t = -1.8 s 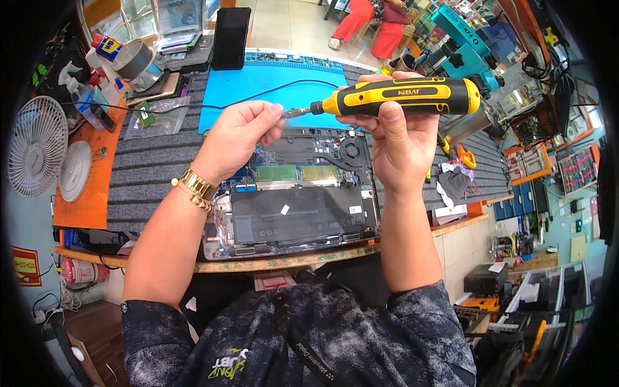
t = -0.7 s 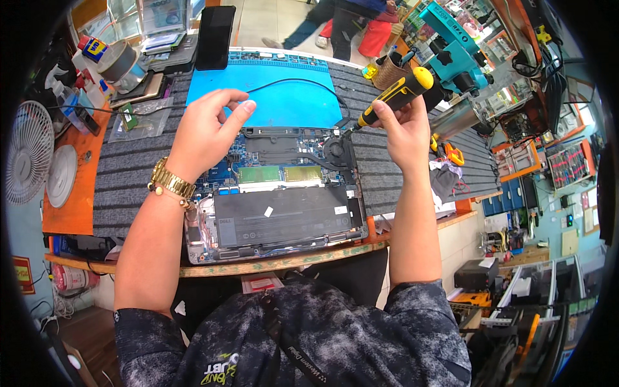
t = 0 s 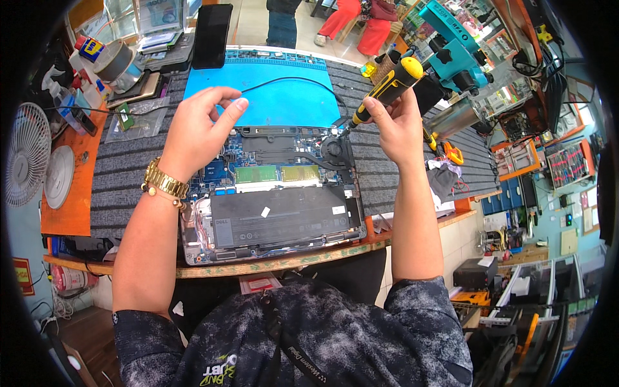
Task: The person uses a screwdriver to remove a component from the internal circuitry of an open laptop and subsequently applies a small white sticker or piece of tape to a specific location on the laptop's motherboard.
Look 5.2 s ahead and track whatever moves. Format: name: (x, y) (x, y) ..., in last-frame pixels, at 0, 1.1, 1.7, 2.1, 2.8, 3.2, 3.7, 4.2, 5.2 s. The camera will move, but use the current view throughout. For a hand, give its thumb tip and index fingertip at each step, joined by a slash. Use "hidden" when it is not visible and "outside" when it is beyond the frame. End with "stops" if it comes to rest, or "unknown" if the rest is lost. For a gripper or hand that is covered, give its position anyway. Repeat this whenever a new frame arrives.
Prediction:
yellow and black electric screwdriver: (385, 93) (391, 155) (394, 150) stops
left hand: (244, 104)/(235, 97) (245, 113)/(239, 110) stops
right hand: (364, 101)/(379, 80) (384, 158)/(399, 148) (325, 156)/(324, 149) stops

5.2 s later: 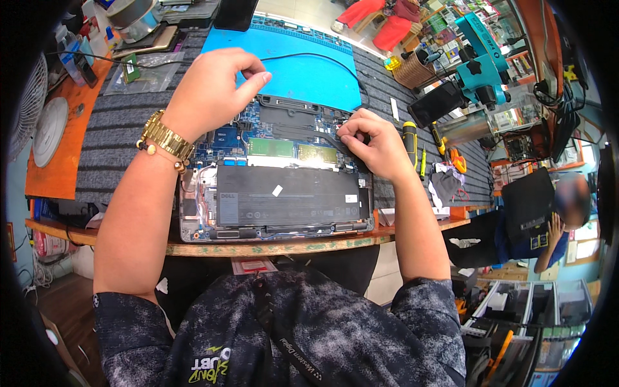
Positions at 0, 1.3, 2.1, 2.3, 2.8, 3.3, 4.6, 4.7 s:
M.2 SSD stick with white label: (395, 108) (395, 108) (395, 108) (395, 108) (395, 108) (391, 106) (326, 117) (364, 109)
left hand: (266, 76)/(257, 75) (257, 70)/(246, 68) (249, 57)/(239, 76) (249, 56)/(240, 74) (246, 56)/(234, 76) (247, 55)/(226, 66) (231, 47)/(215, 53) (232, 49)/(215, 55)
right hand: (344, 140)/(342, 133) (343, 139)/(343, 134) (339, 137)/(341, 132) (339, 137)/(341, 134) (367, 118)/(367, 113) (386, 112)/(393, 111) (329, 115)/(333, 89) (364, 107)/(368, 87)

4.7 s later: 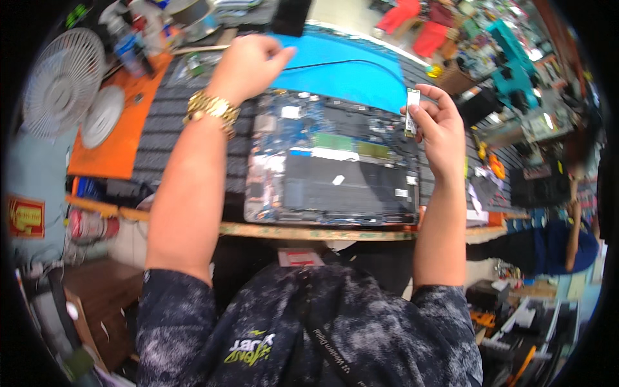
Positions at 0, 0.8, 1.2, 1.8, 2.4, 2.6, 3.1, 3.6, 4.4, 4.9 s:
yellow and black electric screwdriver: (453, 152) (448, 159) (491, 123) (482, 107) (470, 104) (462, 101) (441, 97) (462, 100) (477, 127) (477, 127)
M.2 SSD stick with white label: (412, 111) (433, 138) stops
left hand: (293, 53)/(275, 58) (289, 67)/(269, 77) (285, 68)/(266, 80) (281, 68)/(263, 79) (336, 99)/(338, 89) (348, 105)/(350, 93) (374, 134)/(378, 118) (356, 117)/(362, 112) (418, 111)/(411, 109) (417, 106)/(408, 103)
right hand: (411, 110)/(414, 92) (439, 166)/(453, 163) (473, 126)/(477, 124) (453, 100)/(472, 95) (474, 101)/(464, 93) (468, 100)/(454, 89) (447, 95)/(430, 85) (466, 99)/(453, 90) (483, 112)/(471, 114) (484, 114)/(473, 116)

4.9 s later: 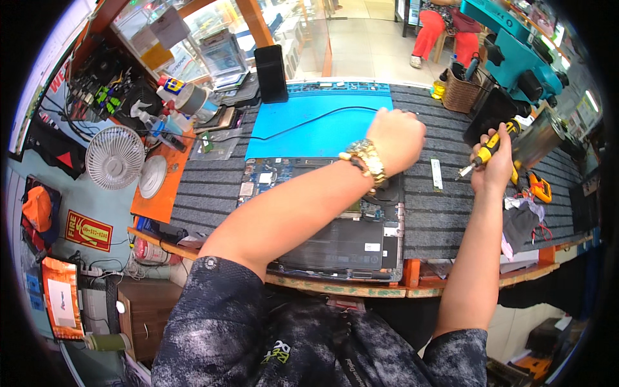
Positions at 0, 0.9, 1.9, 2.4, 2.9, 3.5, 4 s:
yellow and black electric screwdriver: (491, 145) (486, 138) (462, 195) (424, 248) (393, 275) (341, 283) (358, 256)
left hand: (416, 140)/(407, 139) (418, 160)/(414, 160) (325, 267)/(336, 242) (294, 262)/(289, 258) (272, 252)/(282, 247) (267, 251)/(279, 250) (231, 235)/(241, 233)
right hand: (503, 124)/(492, 131) (513, 125)/(483, 117) (498, 172)/(461, 159) (429, 227)/(443, 198) (396, 268)/(421, 214) (319, 288)/(370, 217) (371, 256)/(377, 204)

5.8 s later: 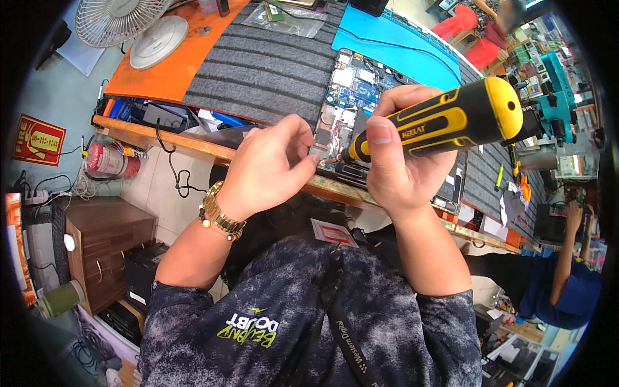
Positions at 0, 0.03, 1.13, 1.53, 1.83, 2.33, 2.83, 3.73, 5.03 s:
yellow and black electric screwdriver: (430, 124) (427, 124) (387, 103) (387, 104) (471, 101) (497, 145) (488, 145) stops
M.2 SSD stick with white label: hidden hidden (481, 143) (481, 143) (481, 143) (481, 143) (481, 143) (379, 63) (389, 169)
left hand: (311, 159)/(302, 148) (313, 158)/(302, 147) (315, 158)/(298, 150) (308, 156)/(294, 149) (297, 152)/(279, 151) (440, 143)/(433, 131) (463, 131)/(473, 136) (366, 84)/(368, 62) (378, 193)/(390, 168)
right hand: (364, 128)/(397, 103) (359, 127)/(391, 101) (321, 120)/(345, 102) (307, 130)/(338, 88) (412, 98)/(428, 78) (488, 134)/(490, 141) (479, 140)/(484, 141) (484, 139)/(489, 144) (482, 137)/(489, 149)

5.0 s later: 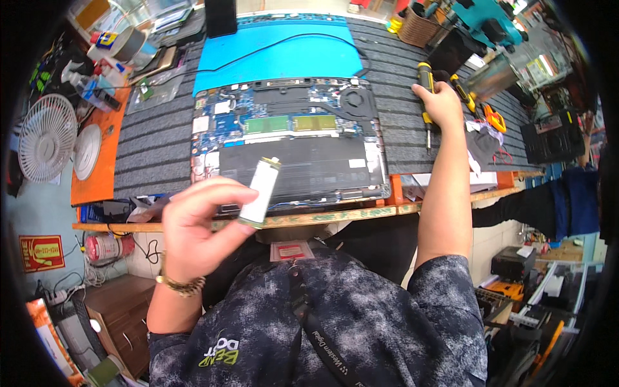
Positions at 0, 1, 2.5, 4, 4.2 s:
M.2 SSD stick with white label: (259, 192) (367, 162) stops
left hand: (249, 223)/(248, 195) (362, 180)/(373, 166) (368, 180)/(376, 169) (367, 187)/(367, 172) (367, 186)/(367, 173)
right hand: (414, 87)/(430, 95) (411, 84)/(423, 93) (375, 185)/(387, 174) (383, 187)/(387, 172) (381, 186)/(387, 171)

